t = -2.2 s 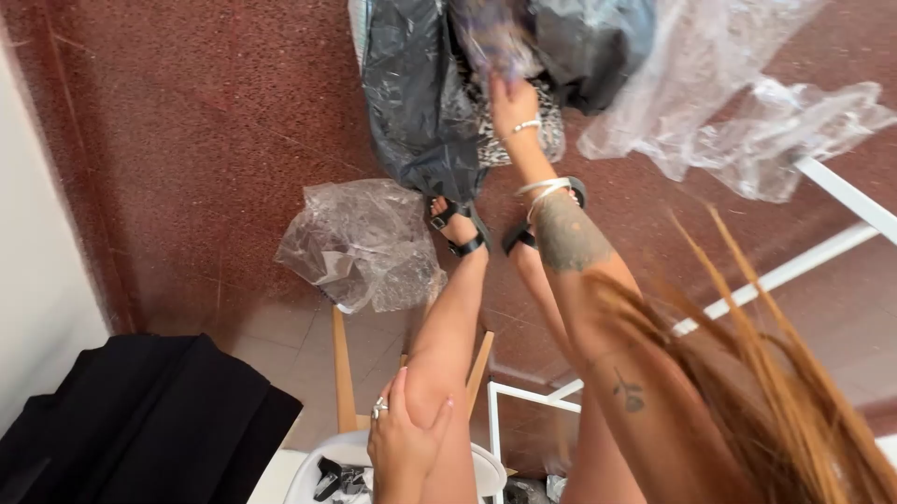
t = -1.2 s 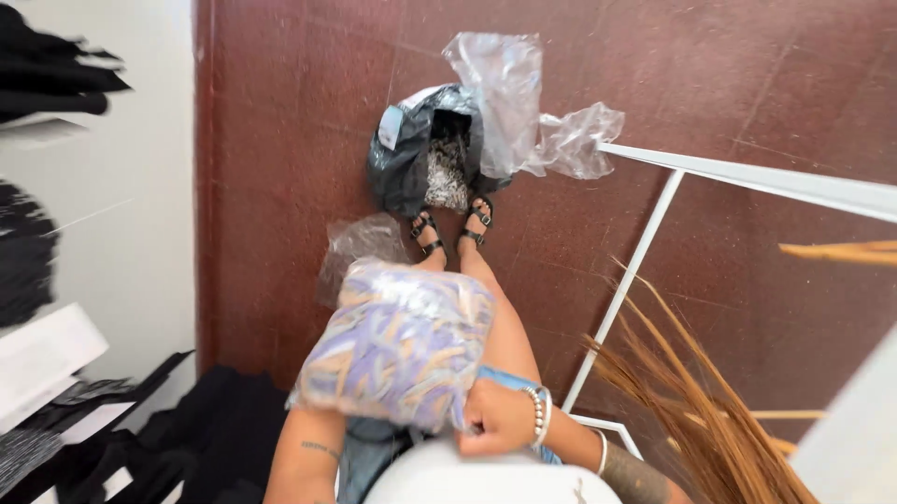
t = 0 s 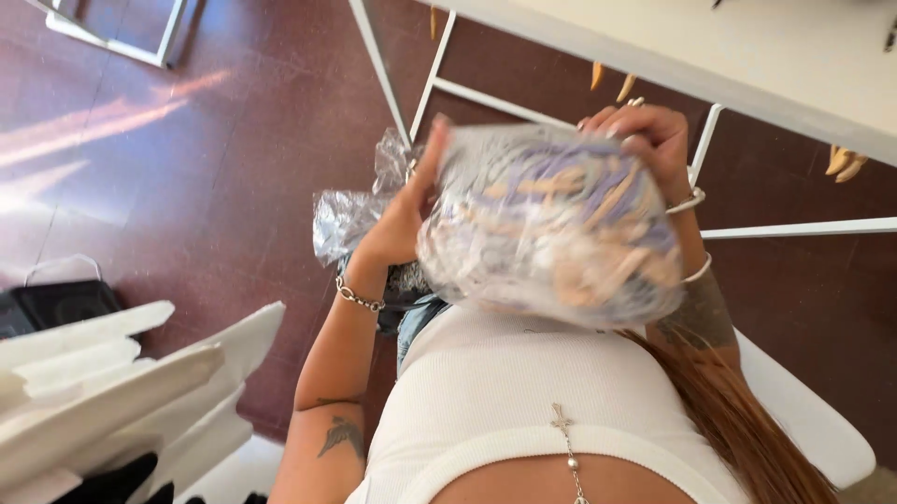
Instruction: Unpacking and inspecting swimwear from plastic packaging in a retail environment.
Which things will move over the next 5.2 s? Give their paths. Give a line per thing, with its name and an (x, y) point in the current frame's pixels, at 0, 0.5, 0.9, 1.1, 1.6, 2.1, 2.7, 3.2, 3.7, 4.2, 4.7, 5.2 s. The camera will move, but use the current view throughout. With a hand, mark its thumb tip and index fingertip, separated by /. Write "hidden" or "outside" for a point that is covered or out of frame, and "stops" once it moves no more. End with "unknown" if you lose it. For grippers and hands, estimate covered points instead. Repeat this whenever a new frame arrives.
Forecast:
clear plastic swimwear bag: (549, 224) (577, 170) (559, 141) (562, 138) (525, 197) (524, 206) (511, 209) (523, 210) (504, 195) (530, 196) (545, 188) (538, 193)
bundle of lilac and grey bikini tops: (554, 217) (577, 159) (552, 140) (553, 125) (519, 205) (520, 214) (507, 215) (517, 220) (498, 201) (522, 203) (537, 194) (529, 200)
left hand: (473, 241)/(442, 128) (499, 206)/(504, 195) (550, 218)/(558, 218) (570, 235)/(553, 226) (574, 107)/(528, 97) (570, 125)/(532, 119) (554, 105)/(514, 127) (541, 111)/(515, 136) (523, 90)/(498, 120) (527, 91)/(512, 119) (553, 93)/(536, 122) (548, 99)/(530, 128)
right hand: (634, 147)/(613, 136) (620, 86)/(626, 92) (626, 164)/(640, 147) (611, 137)/(625, 145) (561, 175)/(591, 177) (578, 202)/(617, 206) (555, 221)/(600, 208) (563, 223)/(616, 218) (543, 173)/(555, 192) (571, 192)/(609, 225) (653, 161)/(647, 232) (690, 151)/(666, 223)

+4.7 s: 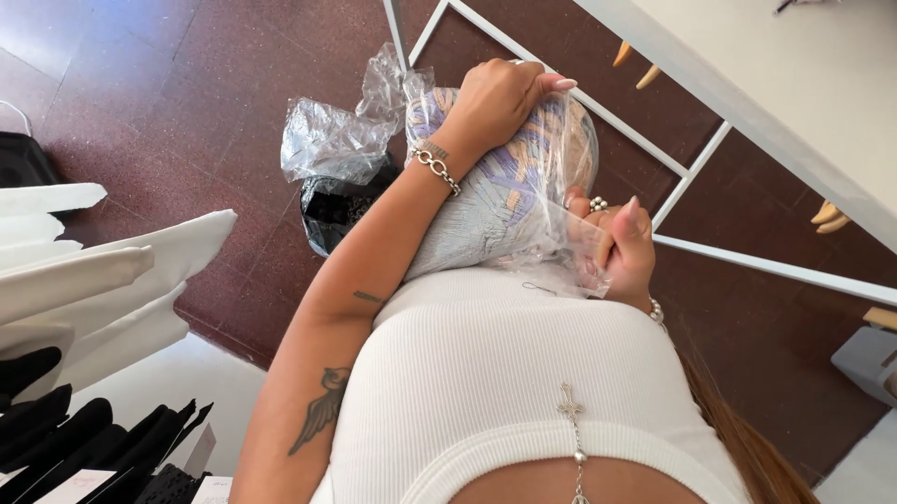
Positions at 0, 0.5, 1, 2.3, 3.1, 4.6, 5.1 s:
clear plastic swimwear bag: (512, 189) (505, 189) (478, 197) (467, 178) (498, 87) (625, 376) (667, 408)
bundle of lilac and grey bikini tops: (502, 193) (494, 193) (468, 201) (433, 197) (473, 119) (625, 376) (669, 404)
left hand: (554, 75)/(528, 101) (547, 79)/(520, 107) (539, 89)/(490, 103) (424, 98)/(423, 106) (332, 3)/(364, 58) (530, 340)/(525, 320) (549, 346)/(554, 328)
right hand: (631, 202)/(601, 274) (679, 193)/(627, 265) (494, 246)/(563, 240) (669, 119)/(644, 128) (675, 135)/(609, 94) (629, 416)/(634, 409) (704, 477)/(701, 469)

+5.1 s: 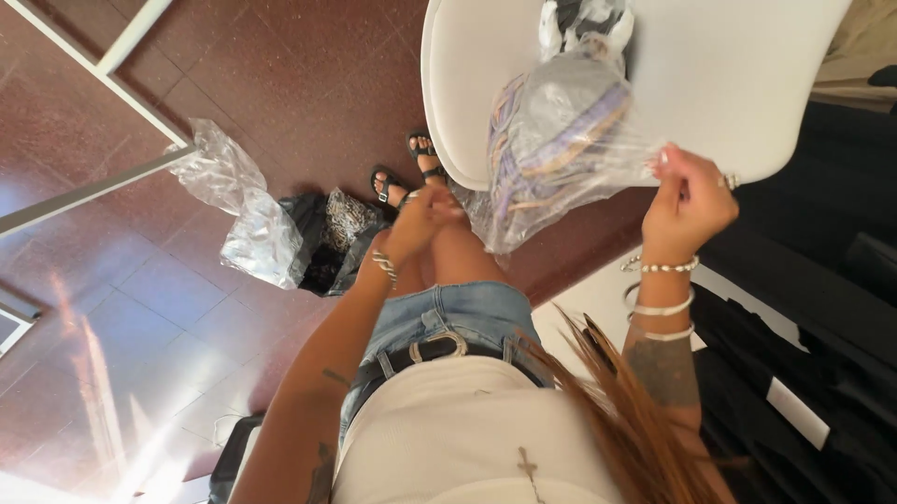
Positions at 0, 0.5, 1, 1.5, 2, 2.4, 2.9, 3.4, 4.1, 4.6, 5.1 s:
clear plastic swimwear bag: (561, 147) (576, 133) (579, 154) (632, 160) (584, 175) (490, 147) (527, 151) (517, 115) (587, 194) (589, 120) (665, 120)
bundle of lilac and grey bikini tops: (558, 140) (563, 129) (563, 149) (631, 148) (582, 169) (470, 139) (512, 143) (503, 105) (559, 178) (591, 117) (556, 113)
left hand: (455, 213)/(448, 185) (584, 193)/(587, 184) (489, 222)/(506, 206) (487, 141)/(507, 143) (568, 239)/(560, 245) (606, 231)/(575, 255) (511, 217)/(485, 189) (463, 106)/(464, 131) (578, 250)/(537, 310) (428, 161)/(426, 191) (416, 186)/(419, 210)
right hand: (682, 152)/(665, 153) (663, 151)/(646, 157) (599, 209)/(593, 222) (697, 233)/(694, 254) (616, 176)/(638, 162) (527, 234)/(552, 191) (547, 222)/(561, 254) (612, 194)/(599, 218) (684, 165)/(660, 169) (695, 138)/(681, 130) (738, 94)/(734, 108)

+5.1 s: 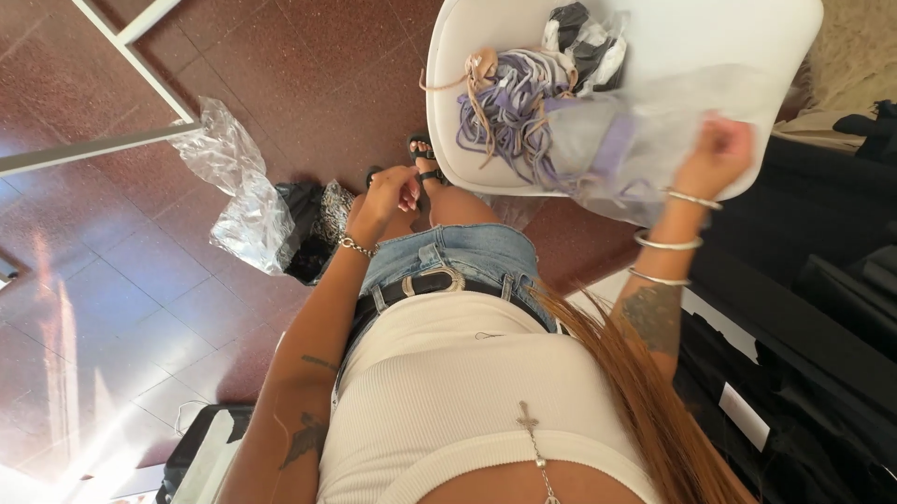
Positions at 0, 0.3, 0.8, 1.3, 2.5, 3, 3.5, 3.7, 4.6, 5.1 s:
clear plastic swimwear bag: (652, 140) (799, 102) (351, 160) (275, 229) (335, 144) stops
stack of beige, lilac and grey bikini bottoms: (505, 81) (505, 81) (505, 81) (510, 66) (529, 4) (544, 23) (495, 48) stops
beige string bikini bottom: hidden hidden hidden hidden hidden hidden (510, 91) (505, 94) (463, 189) (209, 189)
left hand: (417, 168)/(416, 191) (431, 154)/(431, 166) (331, 209)/(327, 213) (337, 234)/(300, 231) (361, 225)/(340, 209) (369, 237)/(349, 225) (370, 249)/(346, 236) (375, 248)/(352, 234) (460, 180)/(467, 149) (100, 118)/(81, 108)
right hand: (714, 112)/(711, 125) (750, 132)/(755, 137) (459, 206)/(456, 190) (469, 82)/(488, 65) outside (544, 64)/(552, 44) (502, 111)/(504, 105) (472, 104)/(482, 119) (455, 218)/(468, 175) (346, 356)/(275, 310)

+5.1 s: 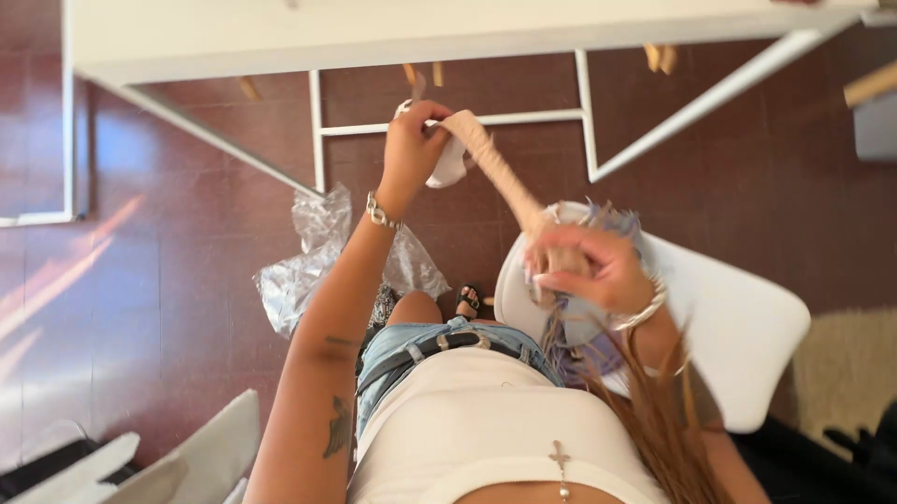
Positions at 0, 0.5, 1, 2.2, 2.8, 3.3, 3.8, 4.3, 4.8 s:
beige string bikini bottom: (498, 175) (390, 88) (288, 2) outside outside outside (340, 15) outside outside
left hand: (452, 127)/(453, 119) (361, 69)/(366, 71) outside outside (286, 29)/(281, 34) (306, 54)/(308, 73) (334, 86)/(330, 85) (295, 37)/(293, 50) (288, 9)/(303, 32)
right hand: (533, 289)/(531, 230) (412, 52)/(387, 31) outside (336, 8)/outside (362, 25)/outside outside (371, 21)/(376, 20) (385, 9)/(387, 12) (397, 4)/outside

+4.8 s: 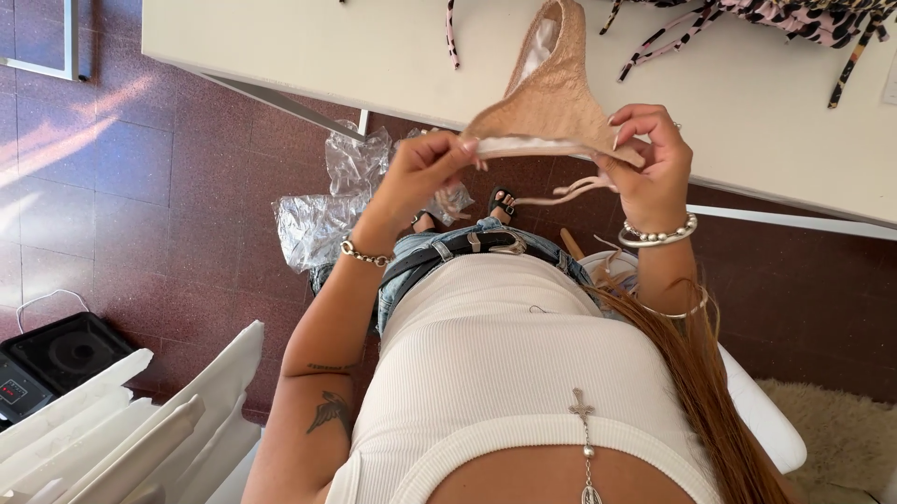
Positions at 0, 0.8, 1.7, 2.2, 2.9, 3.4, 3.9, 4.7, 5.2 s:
beige string bikini bottom: (547, 105) (574, 147) (501, 83) (498, 85) (495, 92) (506, 76) (581, 29) (520, 272) (523, 284)
left hand: (470, 145)/(476, 169) (476, 116)/(454, 115) (431, 44)/(422, 40) (389, 38)/(420, 14) (448, 58)/(434, 33) (444, 26)/(437, 16) outside (483, 298)/(493, 273) (520, 309)/(512, 261)
right hand: (594, 148)/(621, 145) (686, 93)/(700, 83) (492, 127)/(500, 60) (493, 128)/(489, 77) (563, 73)/(580, 48) (602, 54)/(620, 27) outside/(735, 14) (529, 296)/(517, 277) (545, 252)/(503, 203)

